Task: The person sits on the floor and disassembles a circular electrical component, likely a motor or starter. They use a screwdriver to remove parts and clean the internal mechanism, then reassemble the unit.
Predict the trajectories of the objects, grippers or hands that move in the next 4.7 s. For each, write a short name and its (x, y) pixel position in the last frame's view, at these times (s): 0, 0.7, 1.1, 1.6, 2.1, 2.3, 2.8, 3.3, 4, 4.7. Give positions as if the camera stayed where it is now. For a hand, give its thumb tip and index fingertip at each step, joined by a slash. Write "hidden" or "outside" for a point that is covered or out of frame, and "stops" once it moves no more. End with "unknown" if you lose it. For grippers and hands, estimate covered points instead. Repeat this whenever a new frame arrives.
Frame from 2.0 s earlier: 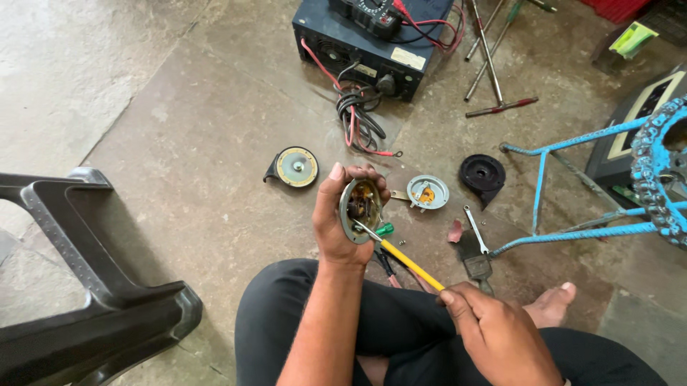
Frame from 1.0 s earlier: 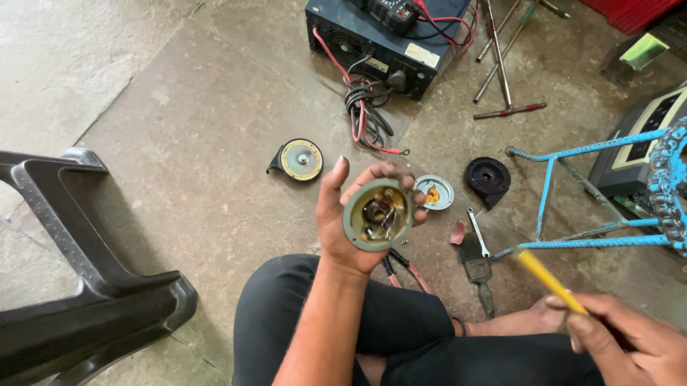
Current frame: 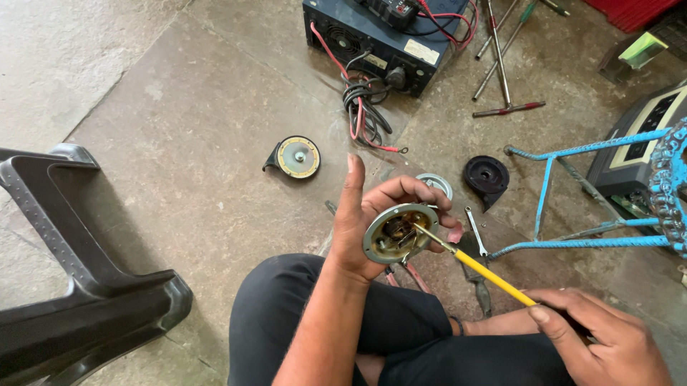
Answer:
round grey metal housing with brassy interior: (400, 233) (401, 235) (413, 232) (425, 229) (449, 259) (450, 261) (455, 268) (457, 264) (446, 248) (418, 214)
long yellow screwdriver: (497, 280) (495, 276) (486, 273) (491, 273) (506, 280) (497, 279) (535, 274) (523, 279) (522, 273) (506, 294)
small dark wire coil: (398, 227) hidden hidden hidden hidden hidden (449, 265) (452, 261) (442, 247) (414, 216)
left hand: (343, 159)/(426, 199) (385, 163)/(431, 205) (445, 206)/(431, 221) (461, 225)/(450, 219) (468, 223)/(473, 246) (469, 225)/(474, 249) (464, 223)/(484, 252) (464, 217)/(489, 251) (429, 196)/(478, 230) (386, 177)/(423, 178)
right hand: (537, 312)/(537, 295) (535, 310)/(535, 289) (521, 302)/(526, 293) (526, 303)/(530, 291) (554, 316)/(547, 301) (540, 321)/(540, 307) (595, 307)/(604, 291) (583, 317)/(586, 295) (587, 324)/(581, 291) (553, 336)/(559, 314)

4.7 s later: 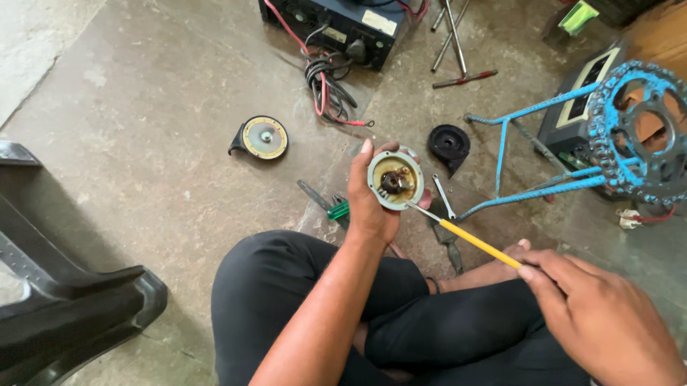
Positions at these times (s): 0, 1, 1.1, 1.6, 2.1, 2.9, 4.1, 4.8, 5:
round grey metal housing with brassy interior: (395, 180) (389, 180) (383, 179) (373, 173) (375, 167) (373, 165) (352, 152) (341, 162) (340, 165)
long yellow screwdriver: (483, 246) (447, 226) (442, 224) (433, 217) (437, 213) (425, 208) (428, 209) (402, 217) (401, 220)
small dark wire coil: (392, 182) (384, 181) (380, 180) (370, 174) (371, 166) (369, 166) (349, 153) (337, 162) (334, 166)
left hand: (361, 145)/(397, 145) (349, 145)/(393, 151) (345, 145)/(387, 149) (333, 143)/(369, 141) (319, 141)/(372, 135) (322, 142)/(370, 133) (319, 134)/(340, 89) (324, 133)/(332, 124) (320, 138)/(327, 126)
right hand: (528, 276)/(530, 256) (487, 259)/(486, 240) (482, 255)/(479, 239) (466, 246)/(466, 228) (470, 246)/(473, 225) (462, 235)/(463, 223) (462, 243)/(459, 217) (437, 253)/(433, 224) (437, 258)/(433, 220)

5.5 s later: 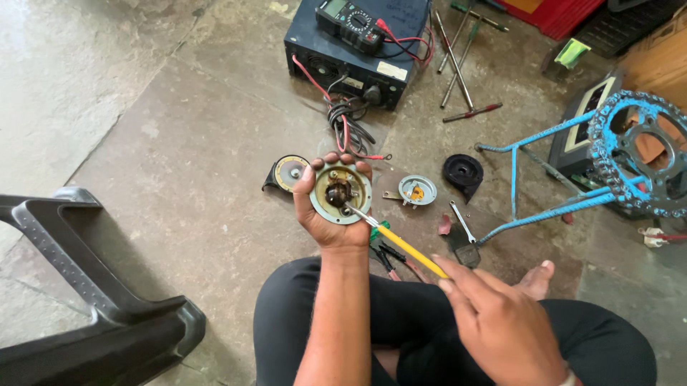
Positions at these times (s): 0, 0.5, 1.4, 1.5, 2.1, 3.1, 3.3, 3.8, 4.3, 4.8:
round grey metal housing with brassy interior: (340, 192) (341, 188) (411, 215) (410, 216) (440, 253) (389, 222) (398, 225) (397, 226) (359, 201) (367, 188)
long yellow screwdriver: (414, 253) (437, 253) (461, 269) stops
small dark wire coil: (337, 194) (341, 190) hidden hidden hidden (396, 228) (403, 228) (394, 230) (415, 221) (473, 196)
left hand: (306, 172)/(317, 166) (296, 169)/(329, 156) (446, 207)/(434, 186) (456, 212)/(438, 187) (494, 240)/(481, 223) (336, 206)/(387, 202) (363, 219)/(405, 207) (358, 215)/(400, 201) (308, 181)/(355, 167) (337, 171)/(370, 160)
right hand: (448, 291)/(442, 261) (458, 264)/(456, 255) (421, 201)/(398, 193) (423, 203)/(397, 199) (448, 206)/(418, 207) (397, 248)/(400, 223) (399, 248)/(400, 226) (400, 241)/(396, 232) (439, 228)/(419, 216) (490, 207)/(469, 197)

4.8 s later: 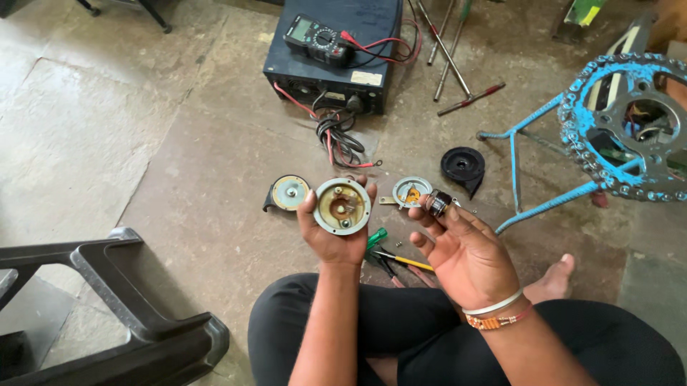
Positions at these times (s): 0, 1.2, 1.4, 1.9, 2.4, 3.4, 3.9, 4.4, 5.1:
round grey metal housing with brassy interior: (341, 206) (351, 205) (360, 201) (341, 203) stops
small dark wire coil: (437, 203) (438, 208) (442, 206) (440, 212) (408, 212) (424, 226) (414, 220) (403, 214) (409, 218)
left hand: (308, 195)/(338, 179) (339, 203)/(337, 193) (348, 202)/(342, 192) (384, 207)/(392, 183) (398, 226)/(405, 197) (423, 244)/(418, 215) (404, 233)/(408, 205) (381, 216)/(410, 199) (386, 221)/(411, 199)
right hand: (455, 212)/(433, 203) (456, 217)/(435, 206) (463, 217)/(440, 202) (443, 225)/(453, 202) (418, 230)/(429, 211) (438, 236)/(445, 230) (429, 235)/(434, 228) (423, 227)/(432, 211) (423, 222)/(431, 208)

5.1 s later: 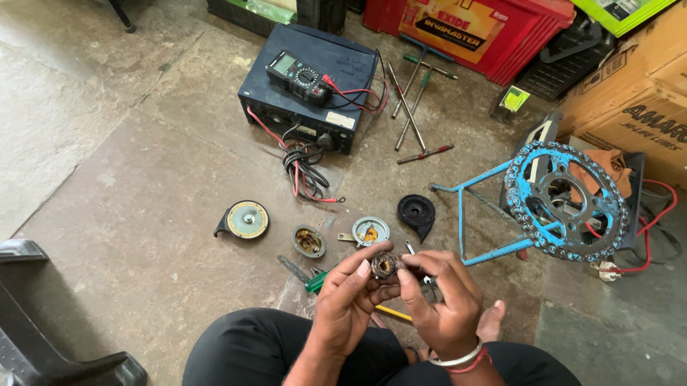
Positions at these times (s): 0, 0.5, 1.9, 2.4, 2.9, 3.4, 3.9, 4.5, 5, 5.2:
small dark wire coil: (385, 265) (389, 270) (375, 265) (366, 260) (359, 255) (357, 261) (349, 255) (336, 244) (325, 239) (325, 239)
left hand: (361, 265)/(385, 245) (377, 271)/(399, 250) (370, 261)/(379, 259) (348, 245)/(350, 245) (349, 251)/(359, 248) (361, 273)/(364, 255) (347, 262)/(353, 256) (335, 252)/(330, 241) (326, 250)/(326, 233) (327, 252)/(328, 236)
right hand: (402, 272)/(411, 258) (398, 270)/(399, 261) (414, 267)/(406, 265) (421, 280)/(428, 275) (478, 246)/(479, 240) (547, 242)/(546, 238) (597, 250)/(592, 249) (605, 248)/(598, 253) (627, 249)/(613, 254) (640, 251)/(620, 254)

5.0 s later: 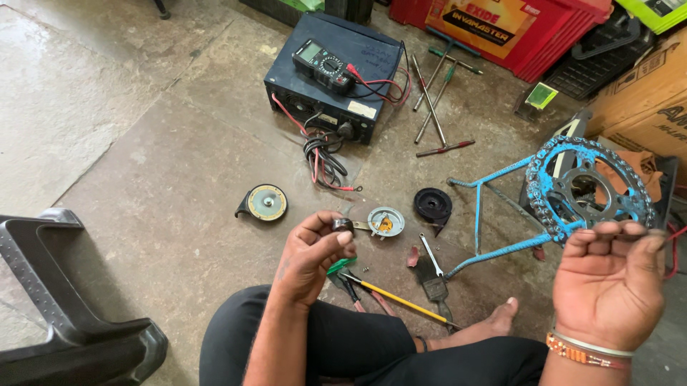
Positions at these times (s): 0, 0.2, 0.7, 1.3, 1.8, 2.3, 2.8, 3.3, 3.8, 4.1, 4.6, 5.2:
small dark wire coil: (342, 225) (343, 225) (356, 239) (338, 231) (328, 215) (357, 225) (363, 235) (384, 254) (390, 271) (401, 281) (403, 282) (402, 269)
left hand: (344, 236)/(343, 220) (344, 238)/(346, 223) (355, 248)/(353, 236) (341, 240)/(337, 226) (328, 225)/(329, 212) (358, 238)/(357, 219) (371, 250)/(366, 227) (384, 269)/(385, 241) (387, 282)/(388, 252) (394, 294)/(395, 267) (400, 297)/(394, 269) (401, 284)/(399, 261)
right hand: (653, 249)/(637, 254) (667, 252)/(645, 255) outside/(683, 258) outside/(684, 255) outside/(680, 251) (590, 235)/(589, 238) (431, 230)/(430, 225) (399, 263)/(400, 256) (417, 260)/(411, 248) (420, 288)/(420, 270) (423, 285)/(422, 268) (439, 266)/(438, 261)

